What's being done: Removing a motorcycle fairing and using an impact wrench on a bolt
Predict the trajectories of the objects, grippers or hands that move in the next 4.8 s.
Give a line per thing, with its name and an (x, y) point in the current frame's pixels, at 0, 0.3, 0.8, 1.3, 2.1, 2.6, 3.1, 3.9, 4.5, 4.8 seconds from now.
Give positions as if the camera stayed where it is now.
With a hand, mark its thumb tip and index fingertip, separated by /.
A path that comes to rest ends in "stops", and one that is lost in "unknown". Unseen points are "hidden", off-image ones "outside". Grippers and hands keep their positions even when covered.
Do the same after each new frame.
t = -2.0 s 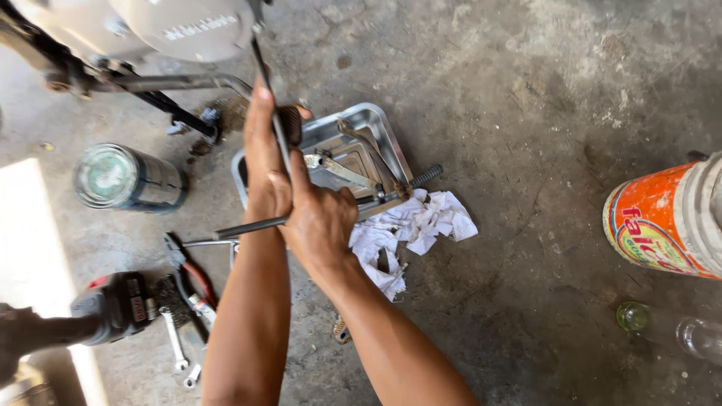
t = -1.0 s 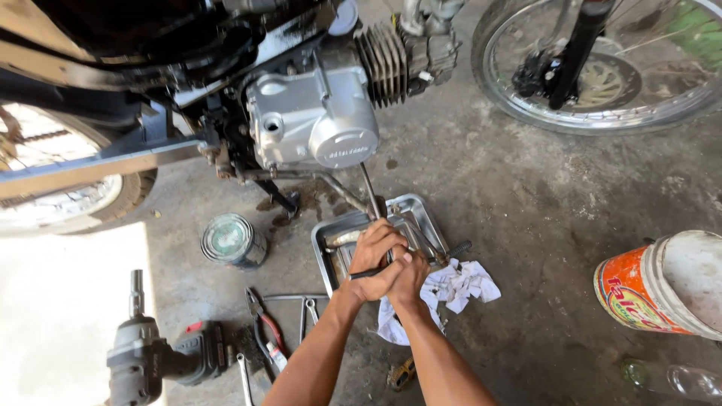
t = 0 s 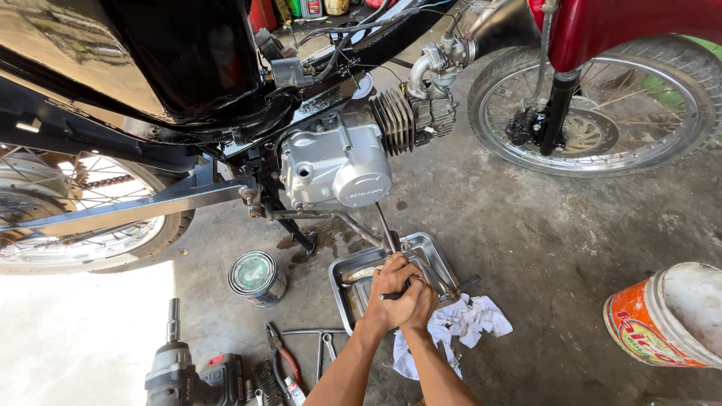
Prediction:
T-handle socket wrench: (387, 231) (386, 232) (386, 233) (387, 235) (387, 237) (388, 249) (387, 250) (414, 262) (368, 237) (367, 235)
left hand: (422, 281)/(419, 283) (421, 282)/(418, 283) (419, 282)/(416, 284) (419, 284)/(417, 285) (418, 285)/(416, 285) (373, 294)/(375, 254) (391, 265)/(382, 244) (393, 240)/(376, 219) (359, 248)/(354, 209) (366, 251)/(363, 211)
right hand: (410, 274)/(402, 274) (445, 301)/(438, 302) (463, 332)/(458, 335) (459, 341)/(455, 345) (382, 279)/(383, 287) (393, 269)/(392, 285) (392, 267)/(391, 281) (417, 304)/(412, 324) (380, 271)/(384, 288) (375, 272)/(385, 290)

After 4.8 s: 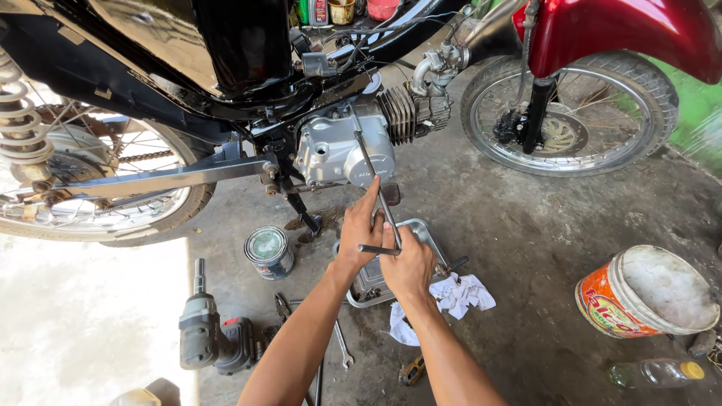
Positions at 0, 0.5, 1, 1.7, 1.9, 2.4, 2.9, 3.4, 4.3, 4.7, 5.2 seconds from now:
T-handle socket wrench: (381, 197) (379, 200) (380, 187) (380, 180) (379, 181) (379, 181) (379, 182) (380, 180) (385, 186) (386, 202) (383, 194)
left hand: (378, 213)/(379, 177) (379, 220)/(378, 181) (400, 243)/(412, 221) (416, 225)/(416, 236) (419, 226)/(418, 239) (424, 223)/(415, 240) (433, 223)/(416, 235) (439, 224)/(419, 235) (415, 225)/(427, 222) (387, 248)/(398, 215) (392, 241)/(393, 207)
right hand: (388, 226)/(394, 244) (381, 230)/(393, 242) (390, 241)/(398, 238) (405, 238)/(395, 249) (402, 239)/(393, 248) (420, 261)/(415, 263) (418, 265)/(416, 263) (402, 257)/(402, 251) (388, 236)/(394, 222) (388, 236)/(399, 219) (392, 239)/(399, 208)

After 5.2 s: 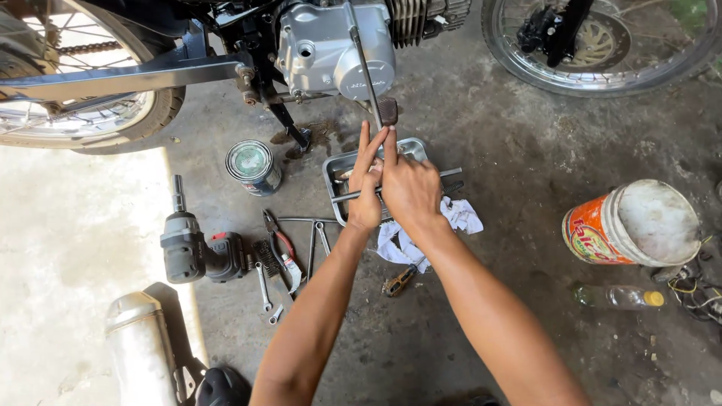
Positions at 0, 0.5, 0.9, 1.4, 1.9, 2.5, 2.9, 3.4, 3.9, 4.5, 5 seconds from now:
T-handle socket wrench: (376, 113) (375, 96) (378, 102) (378, 98) (377, 96) (382, 97) (377, 107) (317, 116) (296, 105) (296, 100) (302, 98)
left hand: (382, 169)/(386, 129) (396, 162)/(409, 129) (396, 160)/(411, 146) (400, 158)/(414, 148) (405, 158)/(415, 149) (409, 157)/(418, 149) (390, 159)/(397, 128) (329, 177)/(338, 138) (300, 172)/(310, 133) (307, 166)/(327, 133) (335, 157)/(338, 167)
right hand: (382, 164)/(392, 130) (391, 160)/(396, 152) (402, 154)/(401, 158) (406, 156)/(401, 159) (408, 153)/(397, 160) (409, 158)/(398, 158) (392, 160)/(396, 153) (336, 166)/(350, 164) (309, 160)/(322, 161) (319, 171)/(328, 163) (330, 171)/(335, 165)

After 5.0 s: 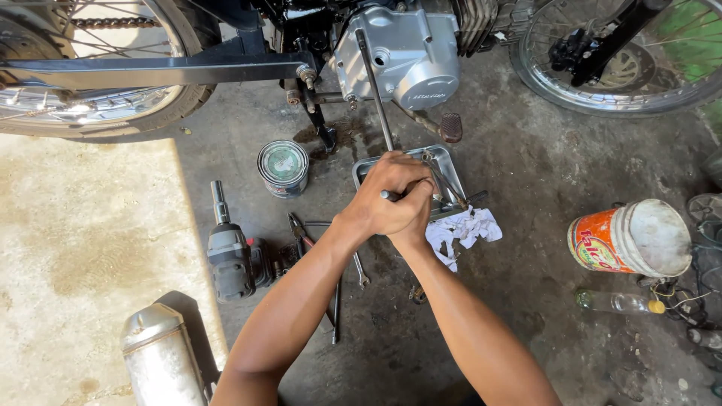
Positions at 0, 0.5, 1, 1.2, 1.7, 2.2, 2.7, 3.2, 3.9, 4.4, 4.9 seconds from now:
T-handle socket wrench: (381, 116) (381, 125) (363, 141) (365, 141) (366, 146) (362, 136) (363, 135) (362, 136) (365, 143) (390, 175) (432, 235)
left hand: (433, 188)/(433, 198) (417, 189)/(435, 191) (371, 211)/(386, 172) (370, 209)/(384, 171) (371, 201)/(368, 165) (381, 200)/(396, 187) (385, 198)/(398, 190) (386, 199)/(398, 191) (380, 207)/(391, 177) (431, 267)/(428, 209) (426, 226)/(430, 222)
right hand: (392, 190)/(394, 183) (384, 203)/(387, 196) (370, 205)/(382, 192) (371, 197)/(382, 185) (374, 194)/(386, 170) (382, 196)/(380, 201) (386, 193)/(381, 206) (386, 193)/(381, 206) (377, 201)/(381, 196) (413, 225)/(418, 224) (445, 270)/(449, 265)

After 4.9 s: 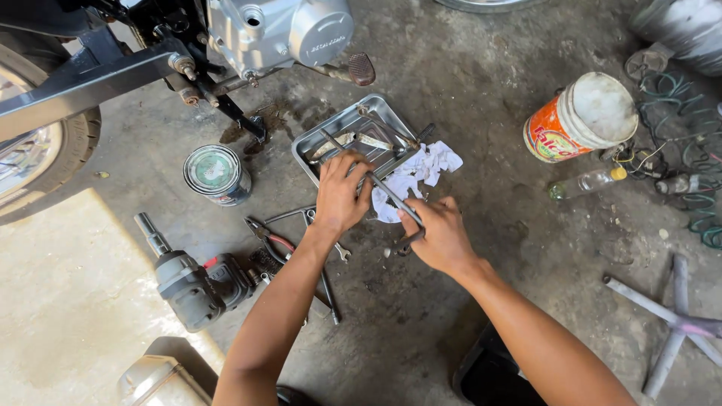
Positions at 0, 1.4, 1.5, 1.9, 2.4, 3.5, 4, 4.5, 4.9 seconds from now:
T-handle socket wrench: (378, 184) (515, 220) (515, 215) (503, 205) (507, 203) (509, 197) stops
left hand: (372, 178)/(373, 173) (512, 234)/(529, 206) (512, 238)/(528, 213) (494, 246)/(502, 228) (349, 203)/(346, 198) (180, 276)/(149, 291) (184, 309)/(194, 274) (174, 312)/(166, 299) (168, 322)/(166, 299)
right hand: (401, 214)/(404, 207) (523, 256)/(525, 254) (524, 255)/(525, 252) (509, 235)/(514, 229) (517, 238)/(521, 225) (502, 222)/(508, 212) (439, 195)/(438, 186) (393, 133)/(374, 112) (388, 133)/(385, 130)

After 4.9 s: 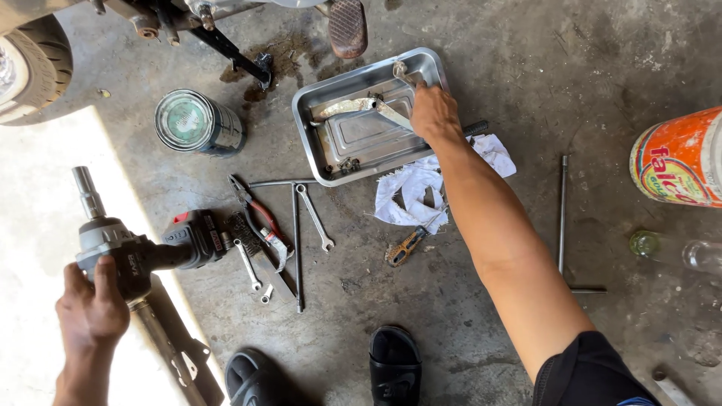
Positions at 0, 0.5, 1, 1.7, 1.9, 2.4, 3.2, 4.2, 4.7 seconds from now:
kick-start lever with ribbed rubber grip: (420, 92) (403, 108) (342, 158) (273, 179) (239, 159) (197, 148) (229, 174) (249, 182) (271, 172)
left hand: (108, 276)/(102, 256) (158, 222)/(135, 214) (349, 211)/(327, 193) (244, 198)/(270, 189) (161, 153)/(210, 151) (59, 87)/(121, 127) (139, 143)/(177, 176) (281, 248)/(256, 246) (299, 240)/(279, 236)
right hand: (424, 104)/(421, 97) (397, 121)/(403, 97) (335, 168)/(356, 140) (316, 137)/(319, 104) (314, 137)/(313, 123) (259, 123)/(270, 115) (269, 140)/(287, 125) (276, 146)/(282, 135) (296, 148)/(312, 141)

